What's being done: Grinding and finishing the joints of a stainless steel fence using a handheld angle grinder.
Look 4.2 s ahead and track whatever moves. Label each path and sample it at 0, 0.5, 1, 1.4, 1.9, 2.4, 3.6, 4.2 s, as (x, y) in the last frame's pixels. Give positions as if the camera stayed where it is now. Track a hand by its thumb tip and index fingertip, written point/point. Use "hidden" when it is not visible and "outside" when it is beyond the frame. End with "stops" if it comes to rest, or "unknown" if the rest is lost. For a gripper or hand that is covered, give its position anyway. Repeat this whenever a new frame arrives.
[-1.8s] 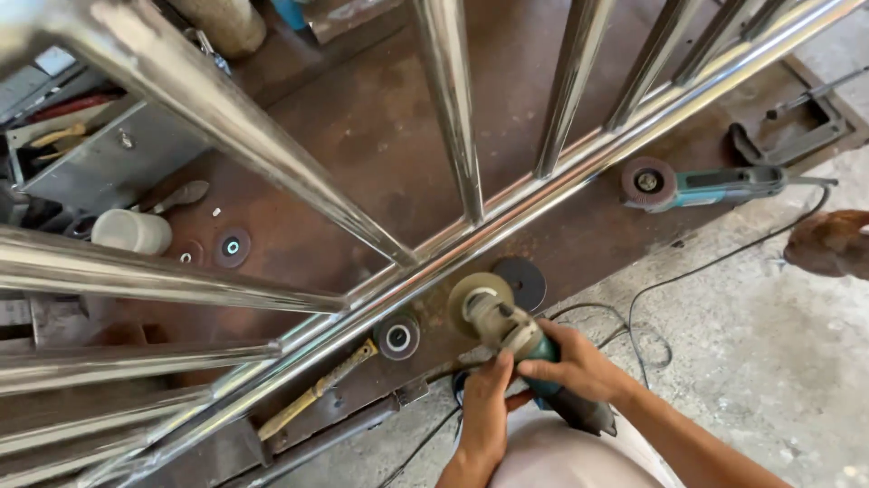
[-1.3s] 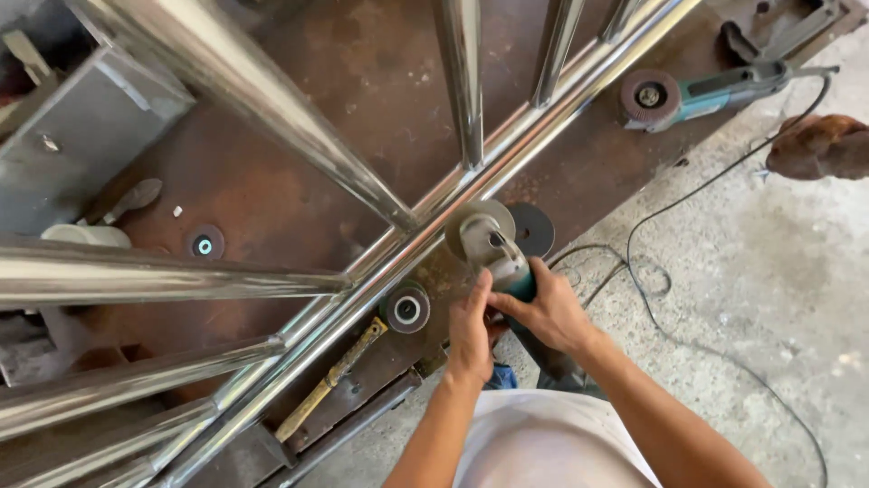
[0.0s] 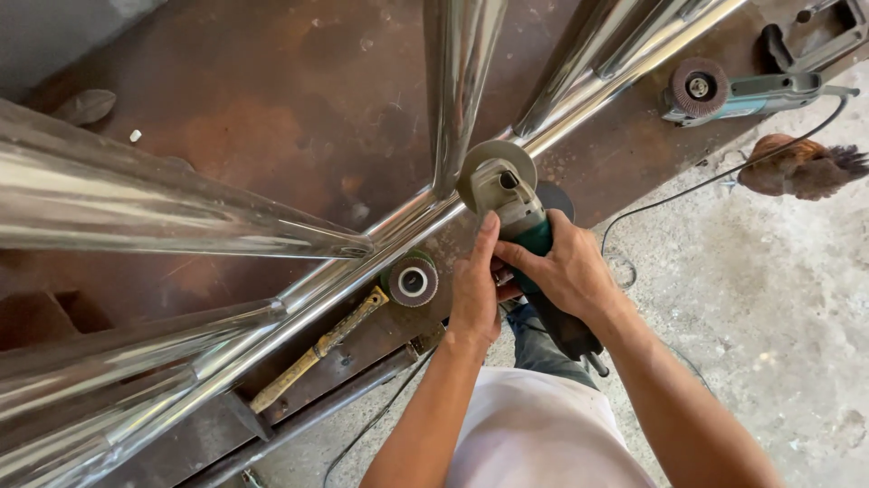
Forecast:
teal angle grinder with thin sanding disc: (531, 241) (536, 243) (564, 276) (566, 233) (577, 202) (576, 208) (562, 236) (582, 231)
left hand: (499, 211)/(517, 248) (504, 213)/(522, 247) (525, 260)/(554, 285) (519, 244)/(558, 239) (533, 236)/(579, 203) (529, 247)/(579, 212) (519, 256)/(551, 242) (541, 242)/(573, 235)
right hand: (492, 249)/(537, 240) (496, 250)/(541, 239) (526, 302)/(561, 275) (538, 274)/(562, 226) (563, 238)/(577, 205) (561, 240)/(573, 209) (544, 285)/(556, 238) (560, 271)/(572, 232)

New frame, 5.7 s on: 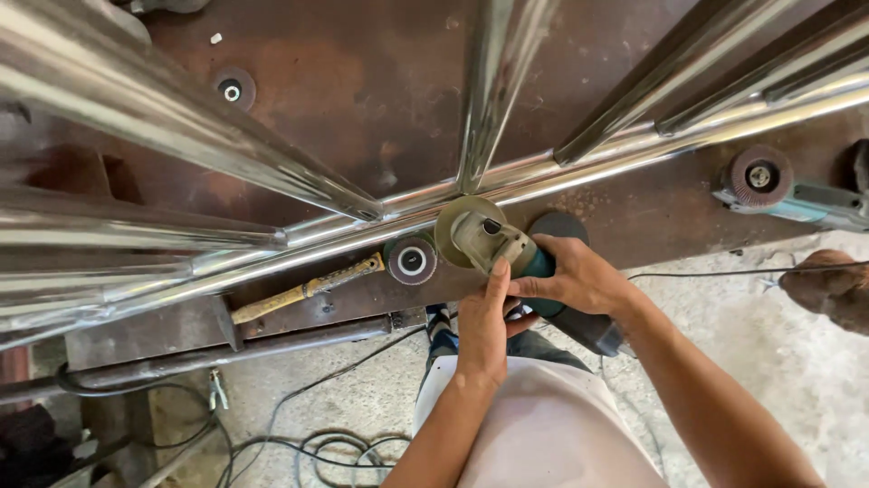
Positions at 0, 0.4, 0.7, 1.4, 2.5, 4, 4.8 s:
teal angle grinder with thin sanding disc: (534, 267) (503, 283) (488, 279) (523, 280) (599, 258) (605, 267) (609, 254)
left hand: (505, 261)/(516, 279) (480, 274)/(498, 288) (466, 266)/(481, 293) (493, 267)/(516, 289) (598, 240)/(595, 271) (595, 255)/(584, 276) (593, 246)/(581, 261)
right hand: (503, 287)/(520, 268) (486, 295)/(486, 282) (468, 288)/(467, 274) (497, 291)/(508, 280) (578, 268)/(566, 262) (582, 280)/(579, 268) (588, 268)/(582, 252)

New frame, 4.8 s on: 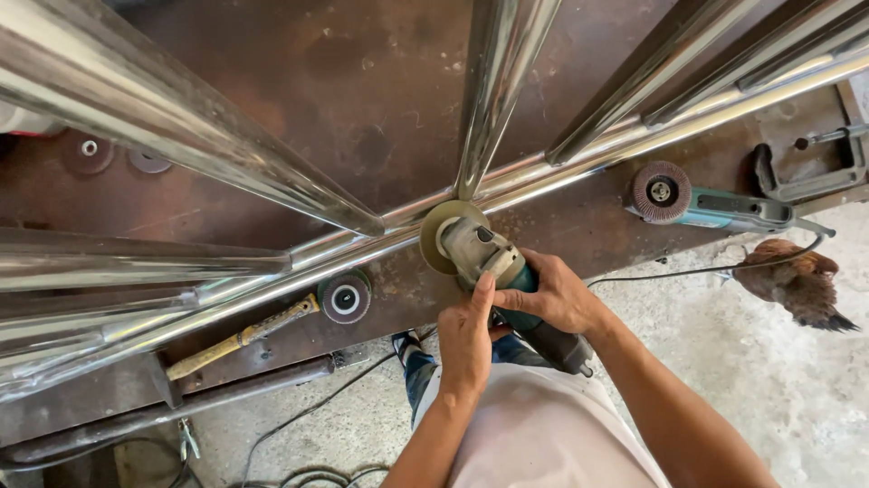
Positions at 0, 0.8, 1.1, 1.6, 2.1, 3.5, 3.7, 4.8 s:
teal angle grinder with thin sanding disc: (515, 281) (532, 275) (539, 275) (539, 270) (546, 260) (547, 275) (544, 273) (529, 282)
left hand: (489, 277)/(495, 285) (506, 278)/(523, 288) (508, 276)/(529, 288) (506, 270)/(528, 299) (501, 263)/(538, 270) (524, 273)/(544, 293) (521, 274)/(537, 289) (542, 304)/(520, 312)
right hand: (488, 298)/(493, 277) (497, 307)/(517, 284) (503, 302)/(528, 280) (506, 301)/(542, 272) (511, 290)/(548, 263) (517, 302)/(545, 277) (514, 301)/(540, 278) (501, 315)/(523, 280)

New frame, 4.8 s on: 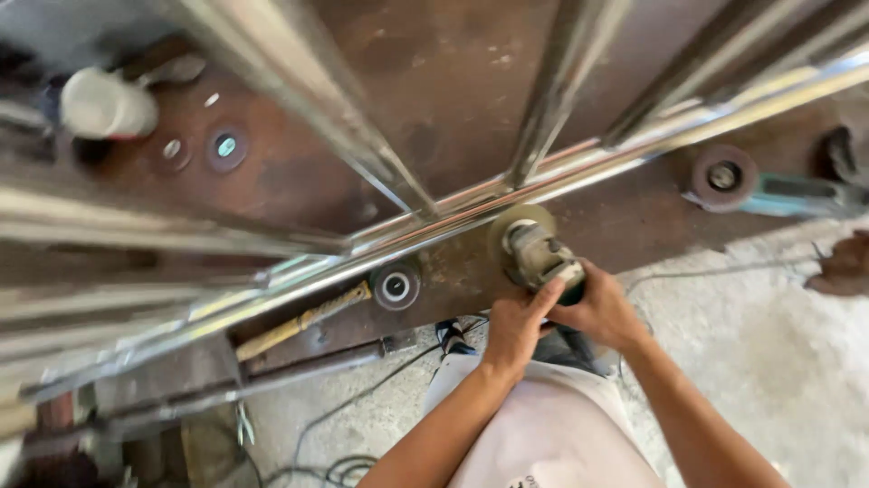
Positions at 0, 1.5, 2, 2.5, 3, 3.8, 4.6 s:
teal angle grinder with thin sanding disc: (561, 277) (576, 258) (559, 276) (539, 279) (543, 274) (553, 264) (557, 263)
left hand: (574, 297)/(552, 307) (557, 248)/(565, 271) (544, 272)/(537, 287) (530, 272)/(521, 287) (537, 275)/(516, 281) (554, 268)/(539, 269) (548, 264)/(535, 286)
right hand: (533, 310)/(556, 276) (534, 268)/(583, 256) (518, 280)/(552, 267) (504, 288)/(530, 273) (509, 292)/(536, 270) (518, 281)/(546, 257) (521, 271)/(551, 255)

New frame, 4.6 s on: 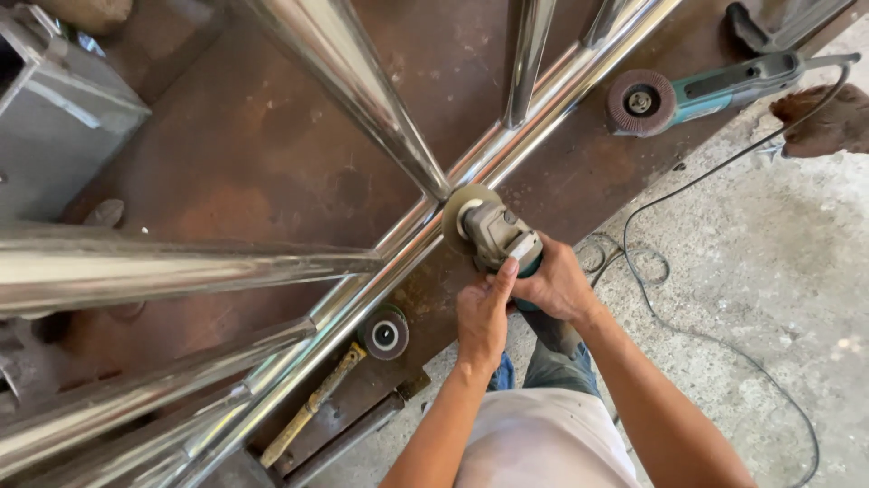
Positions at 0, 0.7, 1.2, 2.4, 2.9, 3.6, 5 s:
teal angle grinder with thin sanding disc: (521, 260) (507, 280) (522, 270) (518, 264) (528, 260) (552, 234) (572, 213)
left hand: (511, 268)/(512, 288) (504, 291)/(503, 317) (519, 276)/(512, 284) (514, 272)/(508, 274) (525, 260)/(524, 291) (544, 235)/(532, 247) (574, 221)/(568, 226)
right hand: (488, 283)/(514, 254) (477, 305)/(492, 285) (494, 288)/(511, 274) (487, 293)/(511, 252) (498, 289)/(523, 254) (519, 252)/(543, 241) (554, 242)/(553, 210)

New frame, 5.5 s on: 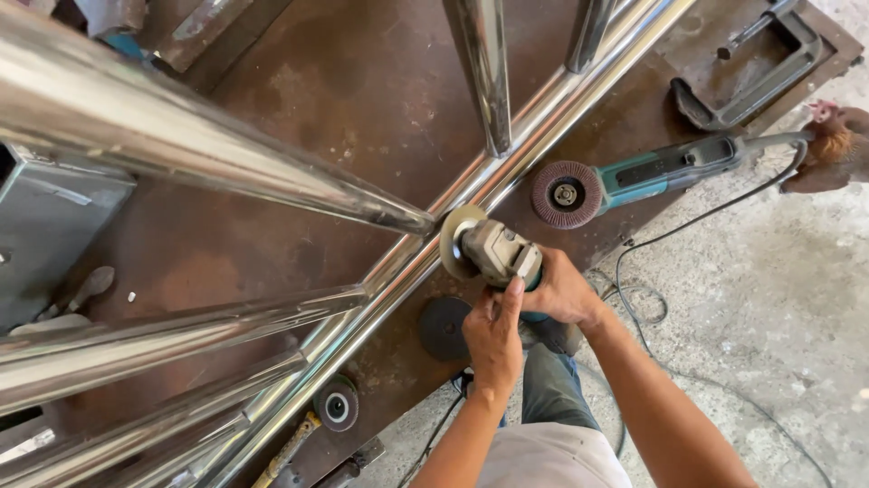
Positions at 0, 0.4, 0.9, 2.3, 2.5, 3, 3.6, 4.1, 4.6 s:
teal angle grinder with thin sanding disc: (523, 272) (530, 271) (543, 290) (520, 283) (518, 289) (510, 299) (534, 292) (547, 279) (540, 254)
left hand: (520, 284)/(513, 283) (528, 283)/(516, 279) (546, 297)/(537, 304) (538, 303)/(501, 278) (528, 313)/(495, 285) (508, 329)/(486, 298) (517, 296)/(515, 293) (524, 288)/(532, 283) (517, 268)/(545, 254)
right hand: (494, 303)/(506, 271) (500, 302)/(509, 272) (516, 302)/(518, 285) (528, 247)/(514, 266) (530, 253)/(508, 265) (536, 272)/(496, 270) (492, 309)/(530, 286) (511, 310)/(540, 269) (521, 303)/(550, 248)

